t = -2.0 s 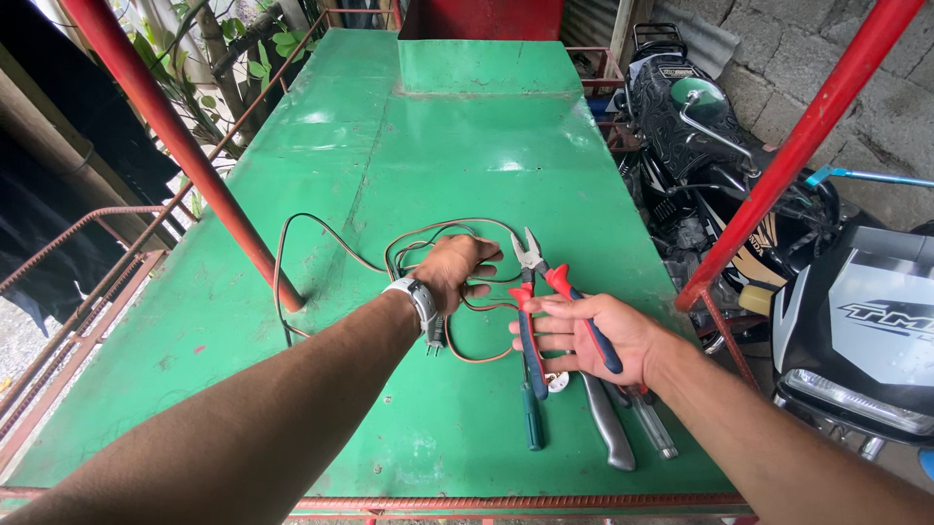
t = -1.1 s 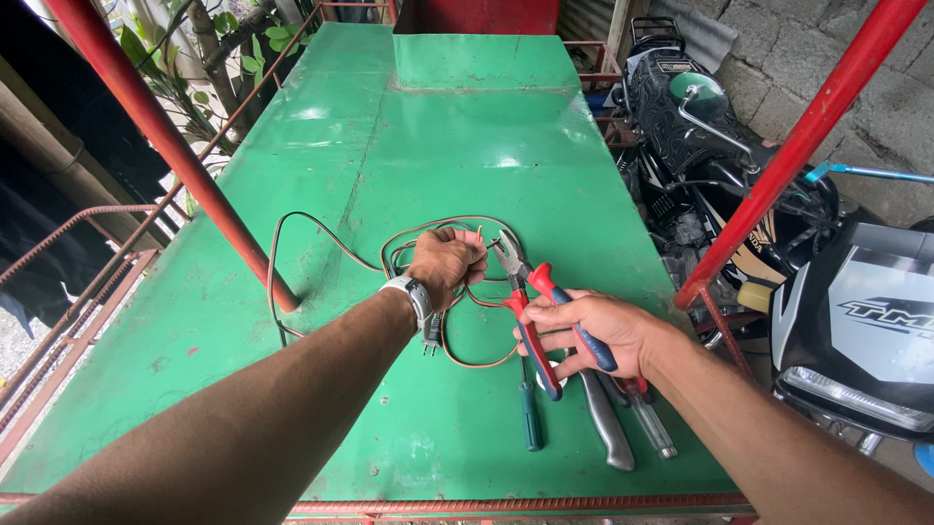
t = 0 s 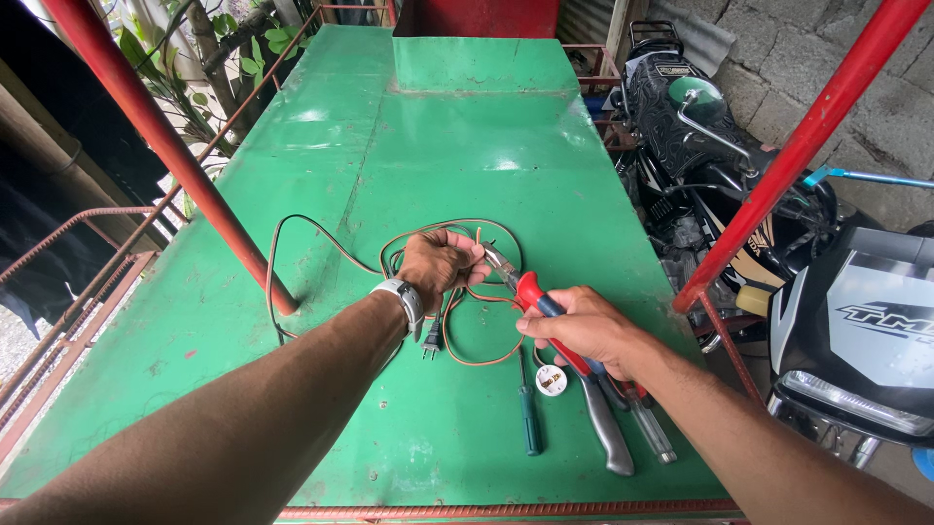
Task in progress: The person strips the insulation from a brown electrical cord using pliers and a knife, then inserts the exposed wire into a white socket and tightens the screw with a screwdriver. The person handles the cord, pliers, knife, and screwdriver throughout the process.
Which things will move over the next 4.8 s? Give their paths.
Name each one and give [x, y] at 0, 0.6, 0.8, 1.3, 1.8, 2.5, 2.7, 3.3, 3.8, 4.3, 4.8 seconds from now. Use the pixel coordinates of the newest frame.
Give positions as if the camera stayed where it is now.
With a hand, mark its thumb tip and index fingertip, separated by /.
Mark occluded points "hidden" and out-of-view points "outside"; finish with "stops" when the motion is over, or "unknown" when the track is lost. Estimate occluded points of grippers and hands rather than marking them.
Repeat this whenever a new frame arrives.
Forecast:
red and blue combination pliers: [534, 299] [531, 293] [534, 286] [535, 282] [521, 300] [489, 300] [489, 298] [491, 293] stops
red and black cutting pliers: [638, 388] hidden hidden hidden hidden [594, 331] [600, 314] [551, 287] [553, 282] stops
left hand: [479, 246]/[474, 247] [516, 250]/[507, 270] [494, 227]/[475, 253] [526, 247]/[513, 292] [535, 263]/[522, 278] [515, 295]/[510, 295] [510, 293]/[510, 293] [512, 289]/[519, 285] [515, 288]/[527, 284] [515, 286]/[528, 280] [514, 282]/[531, 275]
right hand: [518, 326]/[524, 323] [512, 316]/[520, 316] [515, 311]/[522, 312] [513, 306]/[520, 301] [515, 298]/[519, 319] [590, 357]/[611, 361] [594, 322]/[613, 329] [554, 323]/[548, 294] [547, 314]/[536, 293] [546, 315]/[534, 294] [544, 314]/[532, 285]

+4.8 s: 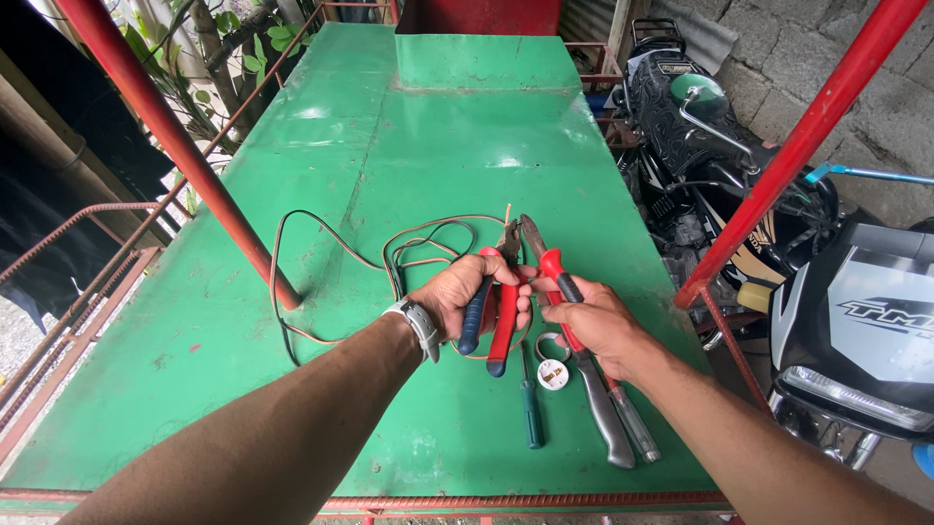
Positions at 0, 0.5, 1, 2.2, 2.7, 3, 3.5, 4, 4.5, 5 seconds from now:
red and blue combination pliers: [496, 287] [493, 288] [491, 290] [487, 288] [485, 291] [482, 291] [479, 296] [485, 298] [476, 298] [485, 311]
red and black cutting pliers: [555, 277] [554, 279] [546, 269] [533, 273] [536, 272] [537, 271] [534, 274] [535, 276] [536, 282] [568, 232]
left hand: [515, 279]/[532, 273] [518, 283]/[527, 276] [513, 296]/[514, 289] [496, 297]/[487, 277] [509, 290]/[508, 280] [502, 295]/[502, 282] [503, 302]/[499, 287] [514, 305]/[510, 297] [507, 303]/[502, 287] [515, 317]/[515, 304]
right hand: [545, 312]/[534, 283] [555, 314]/[553, 270] [540, 312]/[527, 281] [535, 311]/[512, 288] [541, 307]/[525, 279] [544, 307]/[520, 279] [538, 304]/[515, 277] [535, 315]/[514, 291] [536, 314]/[512, 293] [538, 250]/[551, 254]

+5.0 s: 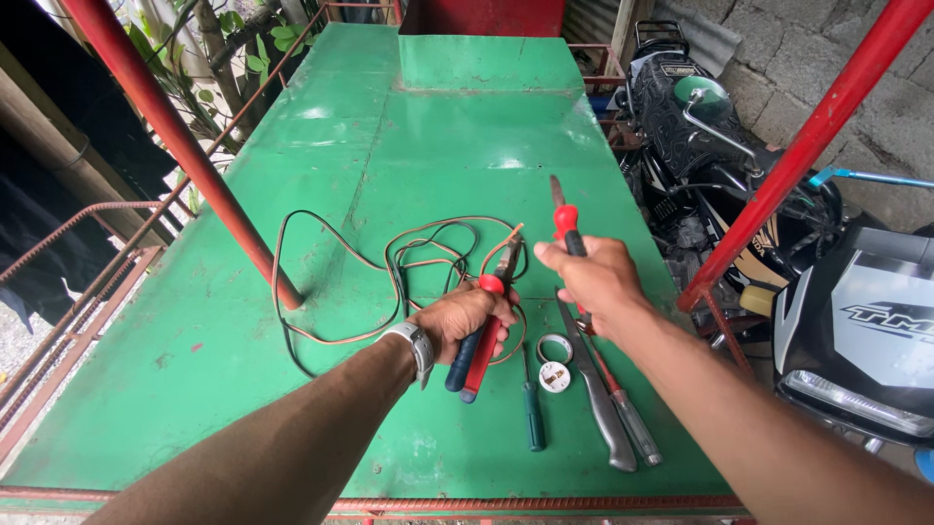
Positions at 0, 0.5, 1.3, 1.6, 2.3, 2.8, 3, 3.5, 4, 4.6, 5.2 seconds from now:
red and blue combination pliers: [486, 311] [504, 318] [514, 322] [522, 317] [510, 307] [498, 289] [500, 292] [499, 296] [491, 291] stops
red and black cutting pliers: [569, 232] [575, 223] [588, 227] [584, 230] [587, 234] [566, 282] [562, 281] [555, 279] [545, 273] stops
left hand: [516, 317]/[516, 303] [523, 330]/[537, 317] [516, 328]/[530, 315] [528, 321]/[534, 312] [533, 318]/[544, 305] [522, 286]/[524, 275] [522, 290]/[526, 279] [528, 306]/[526, 292] [502, 302]/[500, 281] [501, 306]/[493, 278] [494, 308]/[493, 276]
right hand: [540, 250]/[552, 254] [551, 243]/[554, 244] [562, 249]/[565, 251] [559, 254]/[561, 256] [563, 257]/[562, 253] [574, 319]/[556, 289] [571, 317]/[560, 290] [562, 323]/[550, 299] [540, 311]/[515, 291] [547, 317]/[515, 293] [549, 316]/[527, 288]

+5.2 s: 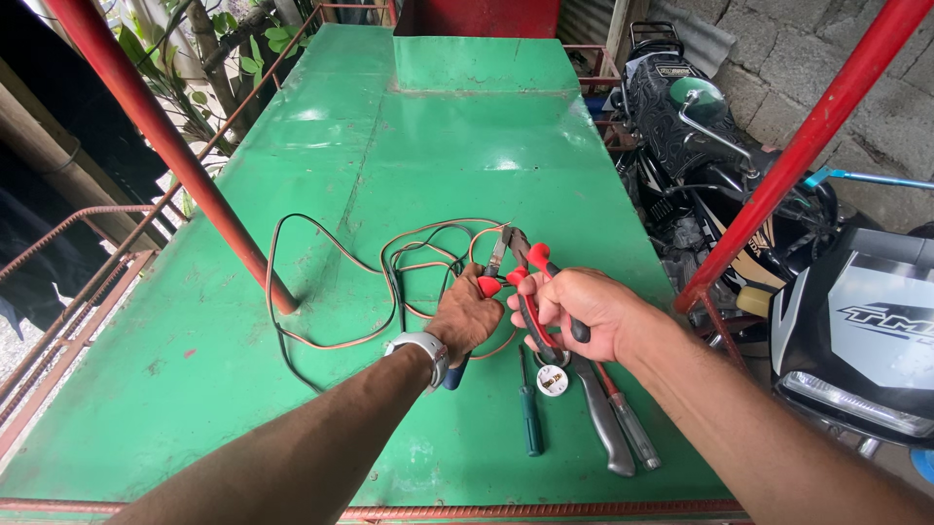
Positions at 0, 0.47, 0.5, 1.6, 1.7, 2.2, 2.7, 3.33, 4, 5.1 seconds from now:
red and blue combination pliers: [485, 295] [485, 295] [485, 295] [473, 316] [475, 319] [479, 327] [464, 372] [452, 383] stops
red and black cutting pliers: [536, 280] [538, 275] [537, 274] [585, 299] [600, 297] [626, 328] [634, 351] stops
brown electrical cord: [393, 264] [392, 265] [392, 265] [394, 264] [394, 266] [395, 265] [395, 265] [395, 265] [406, 283] [394, 266]
left hand: [490, 309]/[489, 277] [495, 309]/[498, 282] [497, 310]/[501, 283] [493, 333]/[501, 308] [492, 336]/[503, 311] [490, 340]/[513, 317] [470, 378]/[490, 362] [441, 375]/[458, 360] [481, 262]/[471, 266] [493, 264]/[494, 267]
right hand: [545, 318]/[523, 290] [547, 316]/[525, 288] [547, 316]/[526, 288] [595, 337]/[575, 327] [609, 330]/[598, 322] [623, 364]/[635, 340] [587, 321]/[590, 318] [558, 352]/[561, 352] [564, 351]/[565, 352] [518, 313]/[508, 309]

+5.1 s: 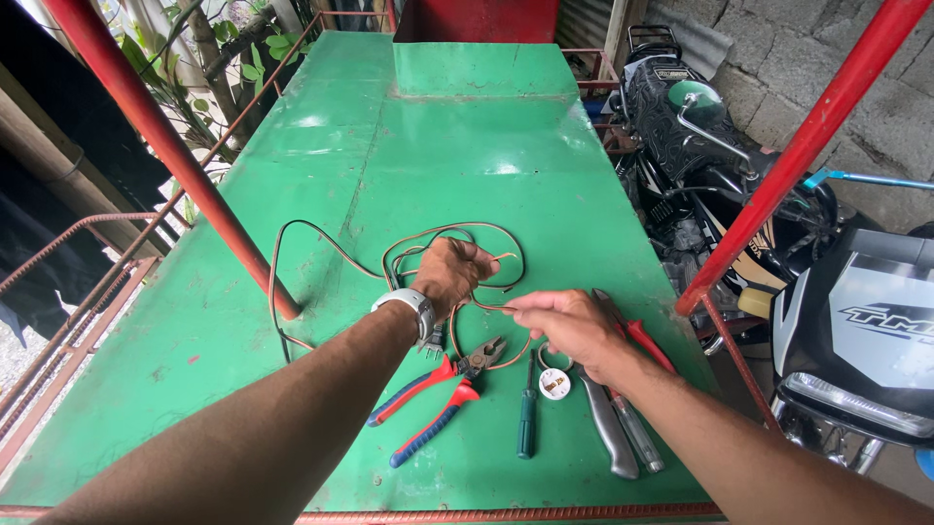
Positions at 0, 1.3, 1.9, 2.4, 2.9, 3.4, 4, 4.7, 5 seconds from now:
white round socket: [553, 384] [553, 384] [553, 384] [553, 384] [553, 384] [553, 384] [553, 384] [559, 350] [556, 327]
left hand: [493, 267]/[494, 270] [508, 267]/[509, 267] [515, 268]/[512, 267] [517, 268]/[515, 268] [514, 271]/[517, 269] [502, 271]/[511, 267] [488, 268]/[495, 263] [480, 272]/[480, 264] [488, 275]/[481, 263]
right hand: [519, 316]/[509, 312] [529, 263]/[525, 270] [530, 273]/[530, 276] [525, 271]/[526, 275] [528, 272]/[535, 279] [532, 277]/[535, 283] [538, 372]/[542, 338] [555, 369]/[554, 350] [540, 329]/[548, 326]

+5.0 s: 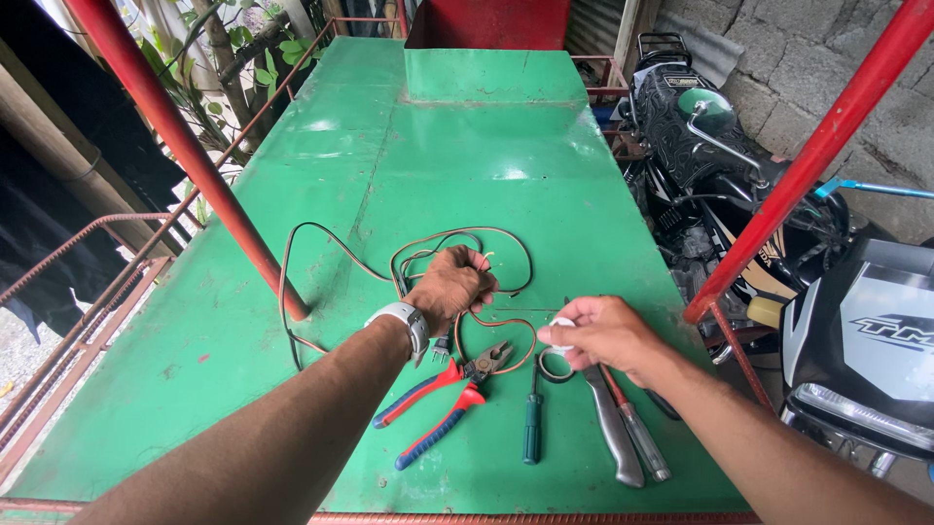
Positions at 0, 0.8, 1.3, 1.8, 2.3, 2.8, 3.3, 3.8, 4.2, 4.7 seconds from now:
white round socket: [560, 332] [542, 296] [536, 290] [534, 294] [520, 287] [509, 281] [489, 285] [489, 293] stops
green-handled screwdriver: [533, 419] [533, 419] [533, 419] [533, 419] [533, 419] [536, 425] [556, 306] [546, 303] stops
left hand: [493, 279]/[485, 268] [497, 277]/[503, 279] [503, 264]/[505, 268] [520, 284]/[514, 272] [527, 280]/[517, 289] [511, 266]/[509, 283] [486, 271]/[488, 289] [487, 278]/[496, 281] stops
right hand: [545, 334]/[552, 331] [548, 291]/[542, 288] [544, 286]/[543, 283] [547, 290]/[542, 287] [548, 315]/[539, 314] [527, 412]/[542, 384] [567, 303]/[554, 297] [549, 294]/[537, 295] [552, 292]/[541, 296] [540, 290]/[535, 294]

